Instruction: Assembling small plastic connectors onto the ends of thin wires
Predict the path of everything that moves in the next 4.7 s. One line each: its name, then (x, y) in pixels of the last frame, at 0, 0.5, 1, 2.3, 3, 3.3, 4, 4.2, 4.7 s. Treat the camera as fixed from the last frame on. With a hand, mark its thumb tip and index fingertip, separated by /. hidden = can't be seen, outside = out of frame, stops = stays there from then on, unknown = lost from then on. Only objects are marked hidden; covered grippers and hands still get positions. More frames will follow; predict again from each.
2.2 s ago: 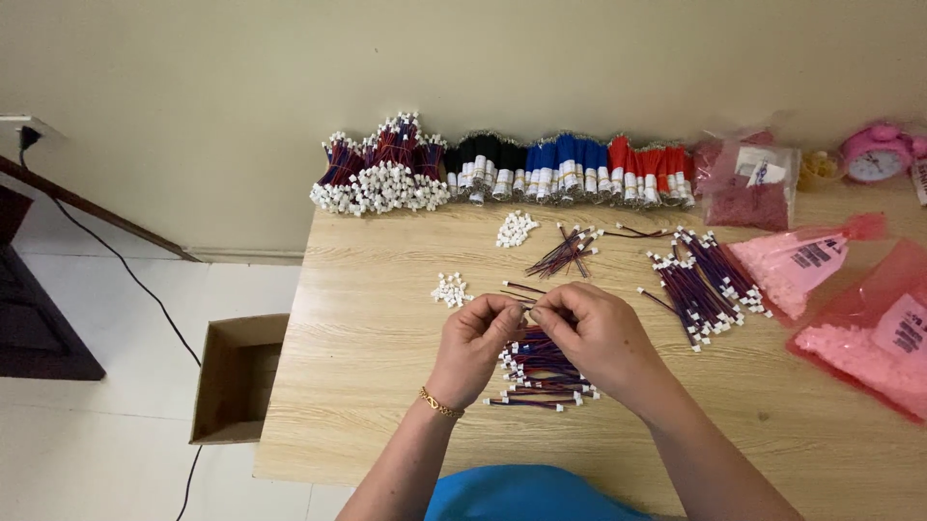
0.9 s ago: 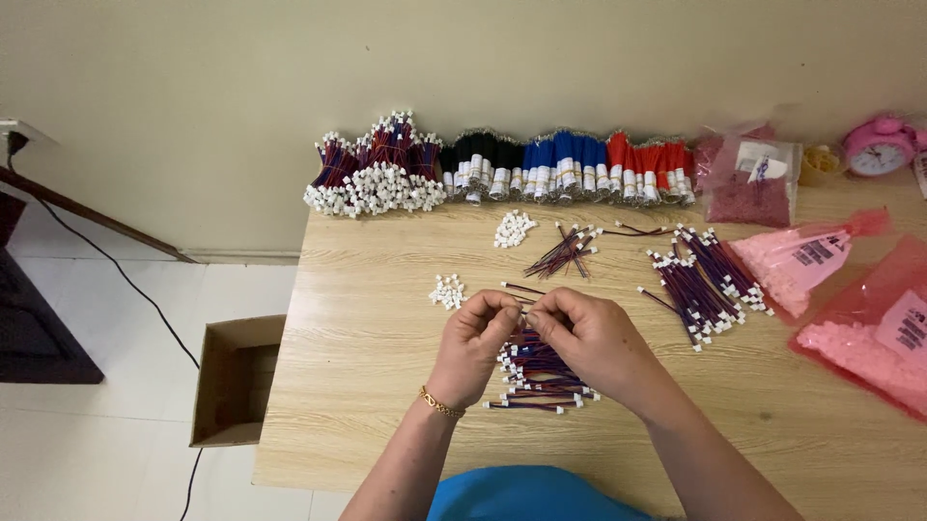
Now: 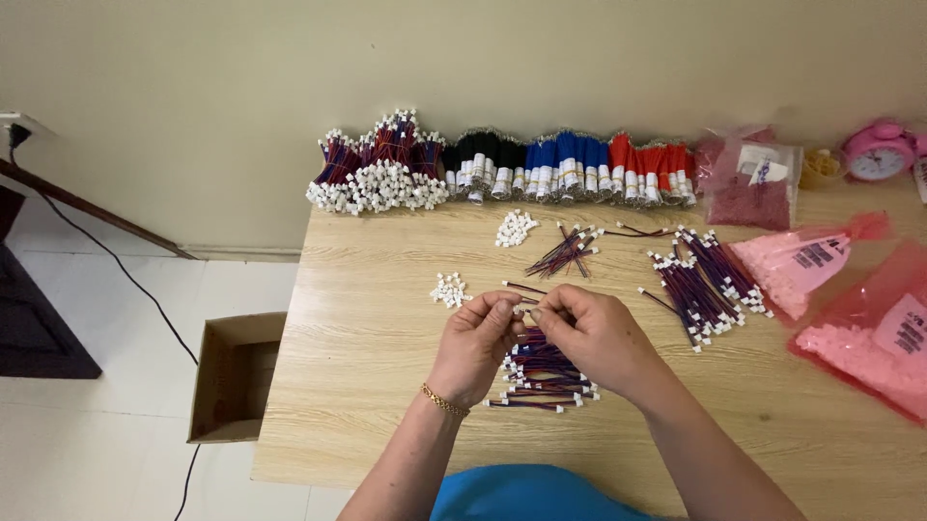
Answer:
red and blue wire pair with white plug: (530, 308) (531, 310) (530, 312) (528, 300) (520, 325) hidden hidden hidden hidden
red and blue wire pair with white plug: (527, 298) (527, 298) (527, 298) (527, 298) (527, 298) (527, 298) (530, 289) (544, 303) (544, 311)
left hand: (507, 301)/(519, 298) (507, 301)/(518, 299) (511, 305)/(517, 301) (507, 292)/(515, 290) (509, 319)/(514, 317) (508, 366)/(509, 365) (510, 317)/(513, 300) (547, 303)/(543, 289) (540, 314)/(547, 312)
right hand: (544, 317)/(541, 324) (540, 316)/(541, 326) (537, 313)/(539, 321) (534, 305)/(537, 312) (523, 323)/(527, 325) (567, 323)/(571, 318) (560, 311)/(568, 304) (552, 310)/(555, 310) (543, 317)/(539, 296)

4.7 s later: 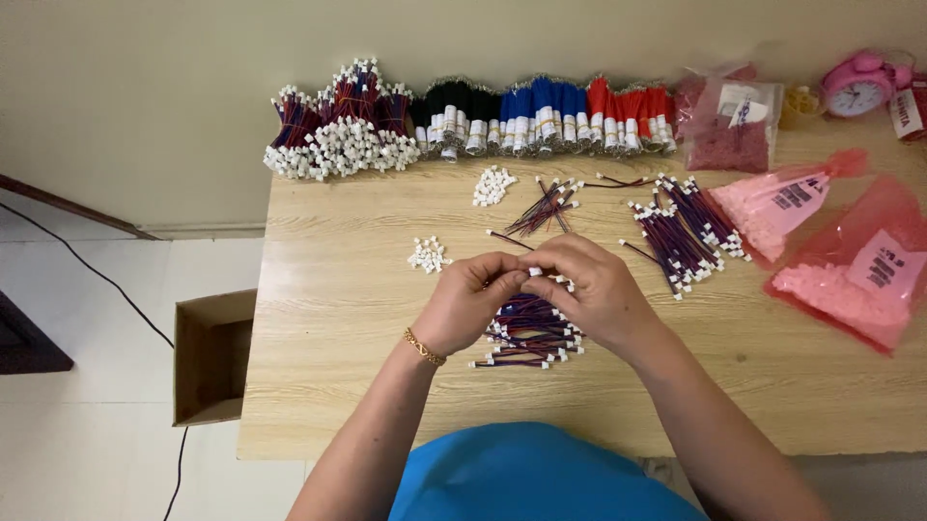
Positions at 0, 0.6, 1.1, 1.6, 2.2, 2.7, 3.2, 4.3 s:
red and blue wire pair with white plug: (527, 272) (534, 260) (513, 276) (510, 269) (499, 287) (523, 265) (521, 263) (519, 287)
left hand: (523, 276)/(531, 273) (489, 275)/(494, 280) (505, 276)/(509, 277) (499, 271)/(501, 272) (490, 296)/(492, 296) (416, 250)/(413, 241) (423, 247)/(415, 246) (507, 283)/(512, 280)
right hand: (527, 278)/(522, 256) (579, 252)/(577, 239) (524, 271)/(519, 275) (526, 269)/(525, 276) (509, 293)/(509, 287) (525, 268)/(526, 275) (527, 270)/(524, 274) (524, 280)/(528, 283)

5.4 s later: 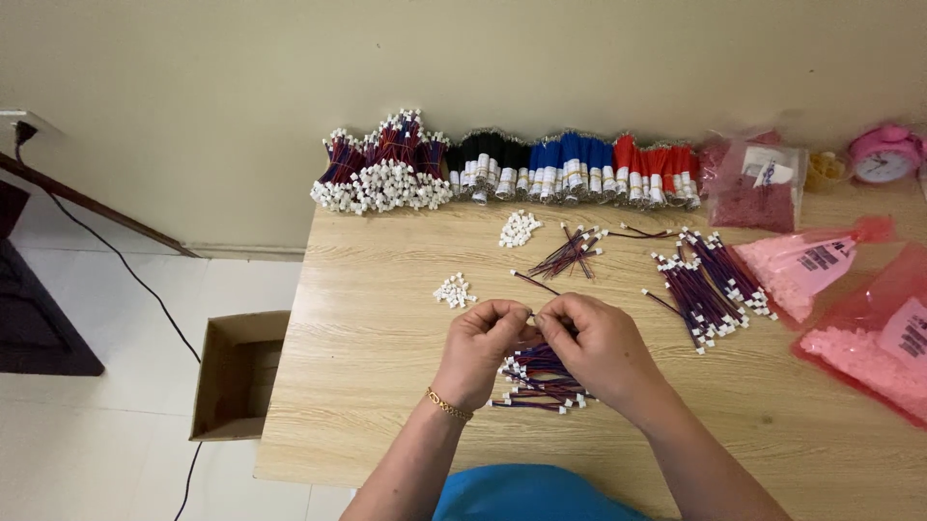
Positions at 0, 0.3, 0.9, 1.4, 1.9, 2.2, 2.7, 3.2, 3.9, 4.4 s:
left hand: (526, 313)/(529, 312) (517, 315)/(521, 302) (516, 318)/(523, 307) (520, 322)/(522, 305) (523, 326)/(526, 311) (522, 326)/(526, 313) (518, 309)/(519, 290) (517, 311)/(516, 293) (515, 313)/(517, 295) (520, 320)/(520, 307)
right hand: (542, 321)/(543, 325) (546, 317)/(545, 324) (544, 322)/(546, 329) (544, 329)/(550, 336) (539, 327)/(544, 333) (539, 330)/(545, 336) (546, 305)/(534, 307) (540, 319)/(547, 325) (538, 317)/(550, 323) (530, 321)/(541, 324)

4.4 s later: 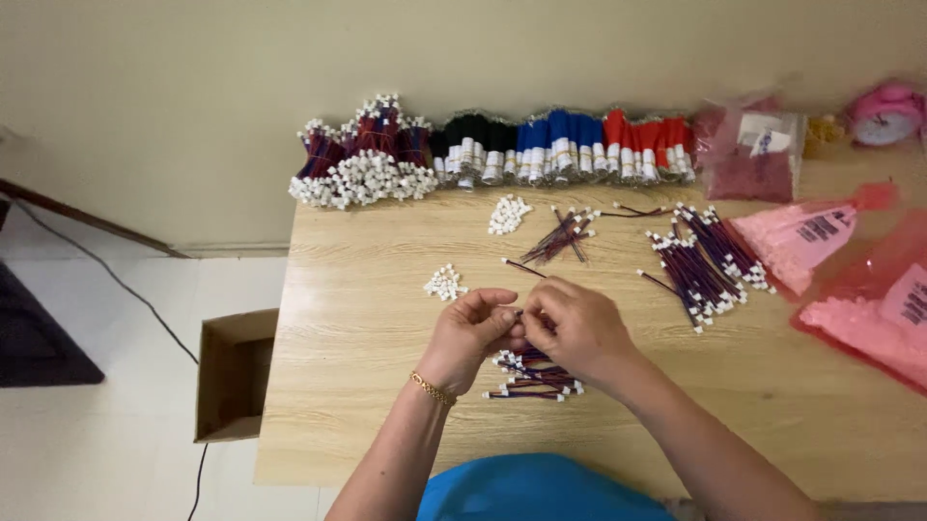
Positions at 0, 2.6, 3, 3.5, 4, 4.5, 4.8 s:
red and blue wire pair with white plug: hidden (536, 229) (576, 229) (574, 307) (539, 282) (509, 301) (509, 305)
left hand: (512, 314)/(512, 299) (331, 375)/(346, 318) (525, 299)/(530, 245) (568, 312)/(577, 301) (489, 297)/(493, 297) (501, 308)/(506, 299) (502, 307)/(507, 301)
right hand: (521, 316)/(532, 319) (572, 237)/(577, 231) (611, 241)/(611, 214) (585, 311)/(578, 289) (591, 278)/(591, 248) (522, 309)/(515, 305) (523, 317)/(520, 324)

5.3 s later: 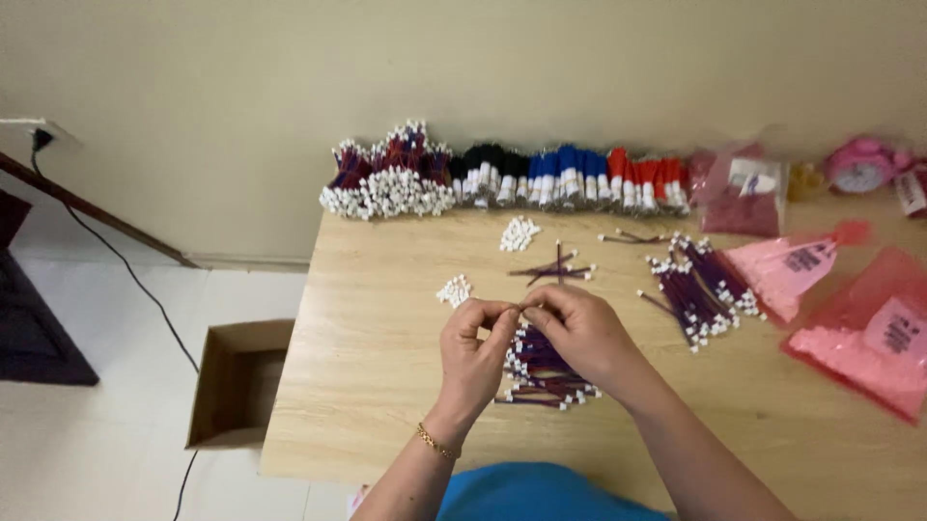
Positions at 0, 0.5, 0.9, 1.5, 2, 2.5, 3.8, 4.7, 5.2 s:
small white plastic connector: hidden hidden hidden (513, 297) (516, 318) (515, 316) (521, 313) stops
left hand: (515, 308)/(514, 308) (478, 315)/(473, 305) (476, 305)/(473, 301) (514, 303)/(511, 289) (515, 324)/(516, 311) (510, 321)/(513, 308) (513, 318)/(515, 305) (518, 317)/(521, 306) (519, 316)/(523, 307)
right hand: (527, 307)/(522, 305) (534, 322)/(536, 327) (541, 307)/(542, 312) (537, 302)/(543, 312) (535, 321)/(542, 326) (533, 319)/(540, 323) stops

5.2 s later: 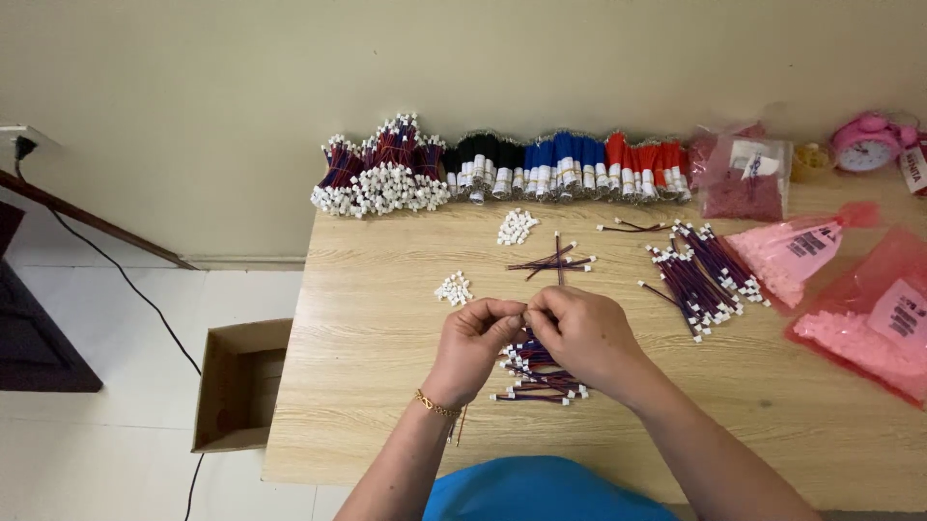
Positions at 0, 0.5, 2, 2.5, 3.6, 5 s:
red and blue wire pair with white plug: (461, 417) (461, 417) (461, 417) (461, 417) (547, 304) (549, 297)
left hand: (518, 317)/(522, 307) (508, 302)/(515, 291) (516, 306)/(519, 296) (519, 312)/(520, 302) (540, 318)/(543, 304) (520, 306)/(523, 311)
right hand: (532, 313)/(537, 318) (530, 309)/(529, 307) (542, 298)/(550, 307) (534, 306)/(544, 309) (551, 280)/(545, 283) (568, 285)/(572, 271)

